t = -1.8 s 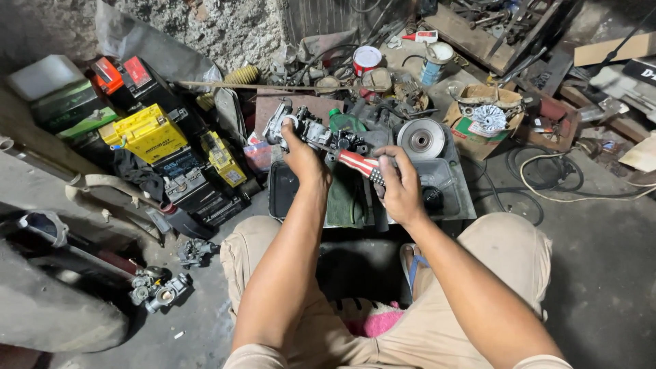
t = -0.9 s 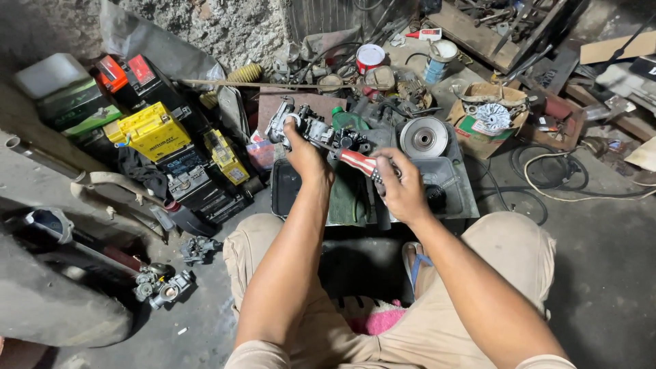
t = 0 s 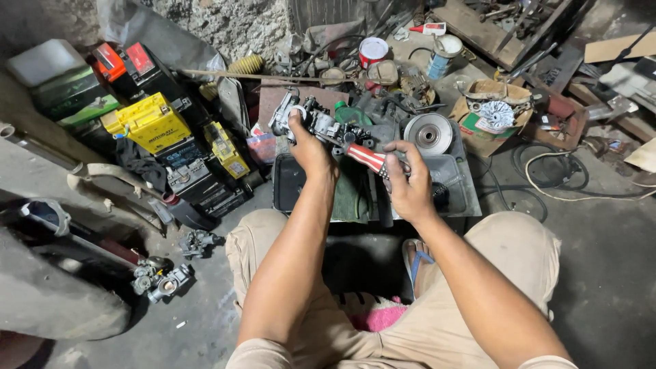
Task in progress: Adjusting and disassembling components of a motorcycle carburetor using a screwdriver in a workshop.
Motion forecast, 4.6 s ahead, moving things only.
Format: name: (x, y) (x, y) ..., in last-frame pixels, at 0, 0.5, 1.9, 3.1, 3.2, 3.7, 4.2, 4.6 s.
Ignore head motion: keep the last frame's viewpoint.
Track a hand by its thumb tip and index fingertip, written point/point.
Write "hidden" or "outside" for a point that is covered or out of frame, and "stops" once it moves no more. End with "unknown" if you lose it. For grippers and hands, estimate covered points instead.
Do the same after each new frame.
right hand: (383, 159)/(388, 147) (380, 160)/(388, 147) (401, 151)/(387, 148) (397, 150)/(393, 142) (392, 153)/(396, 139) (380, 161)/(401, 139) (398, 150)/(387, 146) (392, 150)/(387, 144)

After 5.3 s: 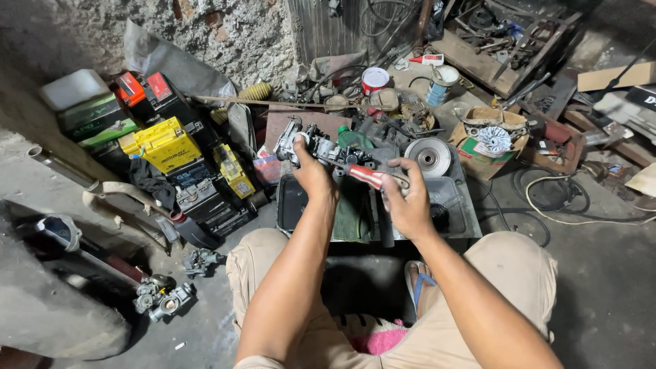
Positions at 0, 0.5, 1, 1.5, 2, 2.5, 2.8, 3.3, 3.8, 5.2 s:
right hand: (385, 177)/(388, 164) (381, 179)/(391, 166) (374, 185)/(393, 163) (393, 173)/(391, 166) (376, 186)/(395, 163) (382, 178)/(394, 162) (398, 171)/(389, 165) (380, 181)/(398, 161) (396, 169)/(387, 168) (382, 178)/(399, 159)

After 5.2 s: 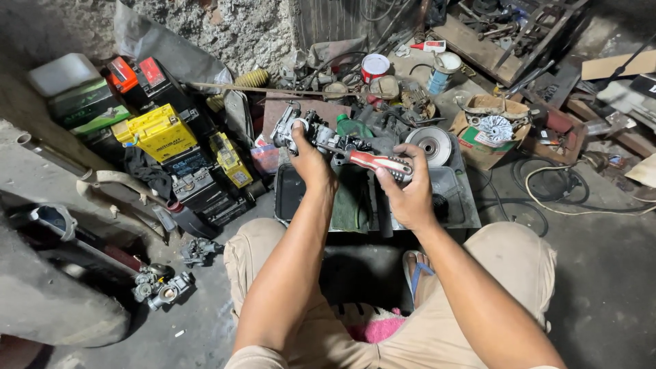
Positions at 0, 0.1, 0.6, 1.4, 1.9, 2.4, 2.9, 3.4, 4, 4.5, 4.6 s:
silver motorcycle carburetor: (306, 131) (307, 131) (306, 130) (298, 126) (308, 125) (340, 124) (343, 126) (347, 127) (348, 128) (375, 125) (360, 130)
screwdriver with stars-and-stripes handle: (367, 161) (367, 163) (366, 163) (357, 171) (363, 179) (366, 159) (367, 156) (369, 156) (388, 150) (407, 153) (390, 161)
left hand: (298, 127)/(297, 142) (299, 127)/(298, 142) (300, 122)/(304, 134) (269, 117)/(296, 112) (292, 117)/(309, 118) (345, 128)/(323, 139) (351, 128)/(322, 143) (355, 127)/(323, 138) (324, 124)/(353, 125) (350, 127)/(349, 117) (353, 125)/(339, 113)
right hand: (382, 167)/(399, 148) (385, 166)/(390, 155) (384, 166)/(396, 152) (376, 176)/(374, 171) (365, 195)/(369, 177) (357, 163)/(362, 151) (362, 162)/(367, 152) (367, 162)/(371, 153) (357, 153)/(368, 147) (370, 149)/(406, 125) (362, 159)/(387, 131)

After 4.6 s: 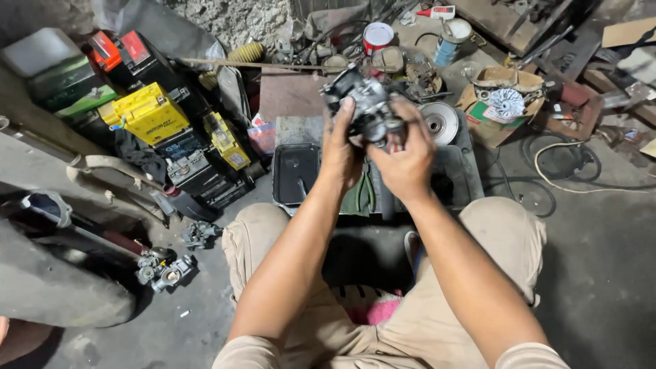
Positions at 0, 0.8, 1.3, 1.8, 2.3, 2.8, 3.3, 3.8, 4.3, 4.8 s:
silver motorcycle carburetor: (362, 105) (308, 101) (300, 102) (299, 104) (302, 100) (332, 107) (370, 106) (356, 112) (355, 111) (351, 108)
screwdriver with stars-and-stripes handle: (395, 138) (367, 160) (353, 168) (351, 169) (353, 170) (395, 139) (419, 117) (395, 132) (396, 134) (452, 115)
left hand: (354, 99)/(340, 86) (299, 78)/(314, 87) (282, 91)/(299, 91) (280, 95)/(293, 93) (280, 92)/(298, 89) (340, 91)/(314, 103) (332, 93)/(343, 102) (333, 97)/(368, 111) (323, 101)/(365, 109) (311, 105)/(375, 87)
right hand: (364, 137)/(392, 106) (360, 167)/(356, 138) (348, 176)/(341, 149) (346, 176)/(340, 149) (354, 172)/(347, 147) (357, 148)/(383, 124) (384, 125)/(398, 124) (388, 104)/(372, 126) (400, 105)/(377, 131) (431, 114)/(437, 112)

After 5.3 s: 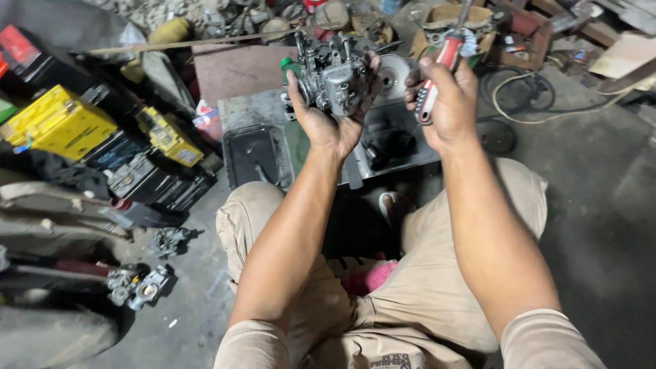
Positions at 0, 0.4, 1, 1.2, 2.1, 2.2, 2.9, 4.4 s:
silver motorcycle carburetor: (332, 77) (349, 77) (346, 82) (342, 82) (342, 74) (341, 74) (367, 78) (356, 83)
screwdriver with stars-and-stripes handle: (441, 67) (452, 69) (451, 71) (450, 72) (444, 71) (441, 71) (435, 74) (389, 120)
left hand: (289, 73)/(352, 50) (309, 71)/(362, 52) (310, 76)/(371, 70) (310, 76)/(366, 64) (305, 76)/(357, 61) (305, 76)/(363, 63) (325, 67)/(362, 57) (321, 66)/(348, 53)
right hand: (423, 61)/(431, 61) (430, 64)/(436, 66) (435, 62)/(436, 66) (434, 62)/(433, 66) (418, 65)/(425, 67) (414, 66)/(420, 67) (402, 76)/(415, 73) (391, 108)/(396, 109)

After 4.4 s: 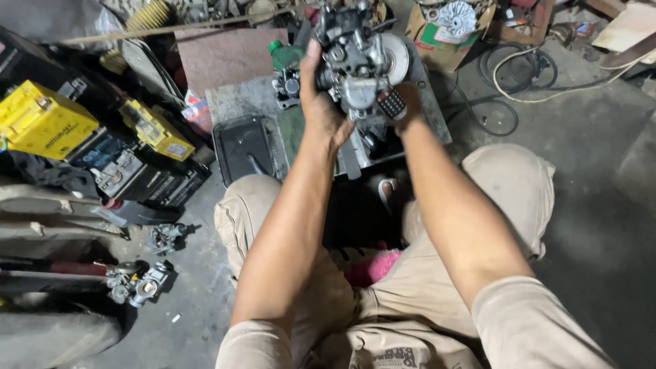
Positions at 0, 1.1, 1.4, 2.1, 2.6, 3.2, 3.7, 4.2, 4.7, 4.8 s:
silver motorcycle carburetor: (352, 62) (336, 57) (331, 57) (296, 48) (283, 49) (279, 49) (265, 40) (239, 35) (244, 54) (243, 58)
screwdriver with stars-and-stripes handle: (388, 101) (376, 97) (374, 98) (383, 51) (357, 107) (349, 110) (346, 106) (342, 69) (338, 96) (333, 97)
left hand: (313, 44)/(342, 28) (297, 45)/(318, 31) (294, 45)/(316, 30) (252, 40)/(287, 17) (237, 43)/(270, 16) (232, 44)/(266, 13) (240, 14)/(261, 23) outside/(220, 28) (212, 24)/(234, 60) (215, 36)/(244, 46)
right hand: (388, 87)/(394, 87) (385, 95)/(388, 99) (398, 62)/(399, 71) (379, 50)/(374, 33) (352, 122)/(344, 89) (344, 120)/(337, 95) (352, 107)/(341, 90) (367, 20)/(346, 49) (366, 68)/(347, 87) (357, 82)/(347, 88)

